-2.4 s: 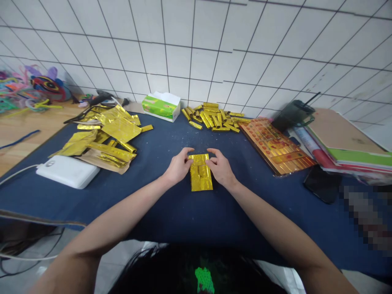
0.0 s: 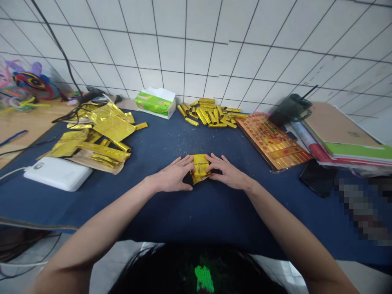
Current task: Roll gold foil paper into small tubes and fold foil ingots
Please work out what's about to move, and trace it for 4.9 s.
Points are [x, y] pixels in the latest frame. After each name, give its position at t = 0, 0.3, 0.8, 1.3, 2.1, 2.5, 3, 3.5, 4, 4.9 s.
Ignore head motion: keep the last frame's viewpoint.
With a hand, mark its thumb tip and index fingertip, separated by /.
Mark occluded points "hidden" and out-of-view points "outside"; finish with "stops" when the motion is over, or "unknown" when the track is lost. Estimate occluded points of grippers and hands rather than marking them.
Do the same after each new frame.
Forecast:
left hand: [190, 188]/[192, 175] [193, 178]/[195, 174] [194, 172]/[192, 176] [193, 171]/[193, 173] [194, 169]/[194, 169] [197, 170]/[195, 163] [198, 176]/[201, 167] [196, 175]/[200, 166] [196, 175]/[203, 164] [197, 175]/[203, 168]
right hand: [210, 177]/[207, 175] [209, 174]/[204, 173] [208, 169]/[209, 176] [207, 169]/[207, 172] [208, 167]/[208, 172] [210, 166]/[205, 167] [209, 167]/[206, 167] [210, 168]/[203, 161] [202, 173]/[203, 159] [206, 169]/[203, 160]

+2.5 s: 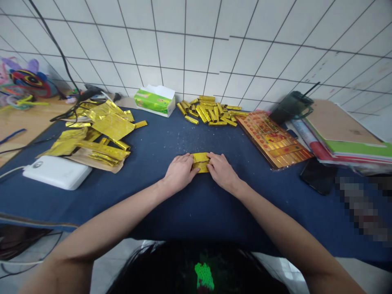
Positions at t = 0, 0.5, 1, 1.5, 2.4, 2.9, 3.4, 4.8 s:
left hand: [197, 168]/[195, 162] [198, 174]/[201, 165] [196, 173]/[201, 164] [196, 174]/[203, 162] [197, 173]/[203, 166] [203, 198]/[205, 167] [203, 197]/[203, 167] [197, 200]/[196, 169]
right hand: [210, 165]/[205, 165] [209, 165]/[206, 165] [210, 166]/[203, 159] [203, 171]/[203, 158] [206, 168]/[203, 159] [209, 166]/[203, 158] [207, 166]/[203, 155] unknown

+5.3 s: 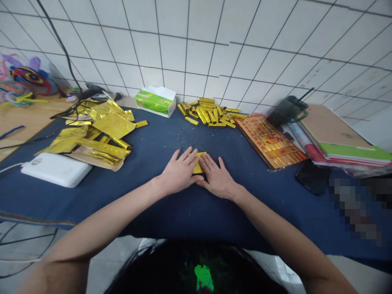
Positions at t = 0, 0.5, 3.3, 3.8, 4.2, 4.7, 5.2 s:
smartphone with lit screen: [355, 209] [355, 209] hidden hidden [291, 159] [256, 132] [259, 134]
left hand: [202, 179]/[199, 161] [202, 193]/[200, 165] stops
right hand: [196, 181]/[198, 159] [202, 173]/[207, 153] unknown

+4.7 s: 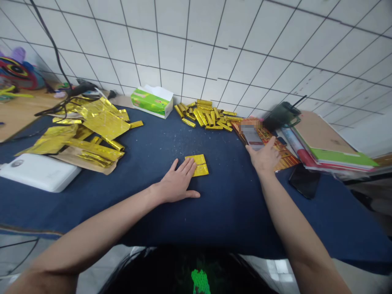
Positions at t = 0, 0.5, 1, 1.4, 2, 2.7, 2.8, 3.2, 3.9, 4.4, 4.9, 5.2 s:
right hand: [246, 146]/[275, 138] [193, 179]/[195, 158] [191, 186]/[194, 162] [192, 184]/[193, 161] [195, 182]/[198, 160] [190, 183]/[192, 160] [191, 183]/[193, 160] [190, 183]/[192, 160] [192, 182]/[194, 160] [196, 177]/[200, 158] [189, 179]/[191, 158] [201, 175]/[204, 156]

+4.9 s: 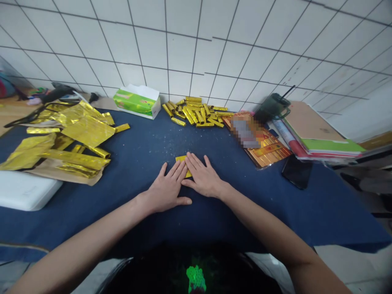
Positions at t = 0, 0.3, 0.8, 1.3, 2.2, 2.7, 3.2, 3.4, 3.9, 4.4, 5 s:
left hand: [192, 199]/[189, 168] [191, 200]/[188, 168] [193, 195]/[188, 169] [194, 196]/[188, 173] [191, 199]/[190, 172] [189, 195]/[187, 175] [188, 198]/[187, 179] [189, 196]/[187, 178] [186, 186]/[189, 173] [179, 174]/[186, 169] [180, 173]/[181, 176]
right hand: [182, 181]/[183, 159] [194, 175]/[197, 156] [195, 174]/[191, 168] [198, 168]/[196, 160] [182, 184]/[182, 161] unknown

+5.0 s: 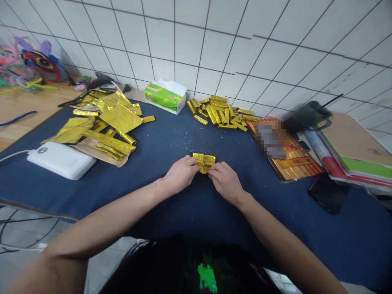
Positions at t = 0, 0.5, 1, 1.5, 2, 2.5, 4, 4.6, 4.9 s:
left hand: [197, 170]/[197, 174] [195, 167]/[198, 167] [196, 165]/[195, 166] [196, 165]/[194, 165] [193, 166]/[195, 165] [198, 179]/[197, 176] [201, 188]/[199, 174] [199, 180]/[198, 175] [197, 179]/[198, 175]
right hand: [210, 173]/[205, 176] [212, 169]/[209, 172] [212, 170]/[210, 172] [212, 170]/[210, 173] [213, 170]/[212, 174] [210, 181]/[213, 179] [206, 189]/[205, 173] [209, 175]/[205, 174] [211, 173]/[205, 174]

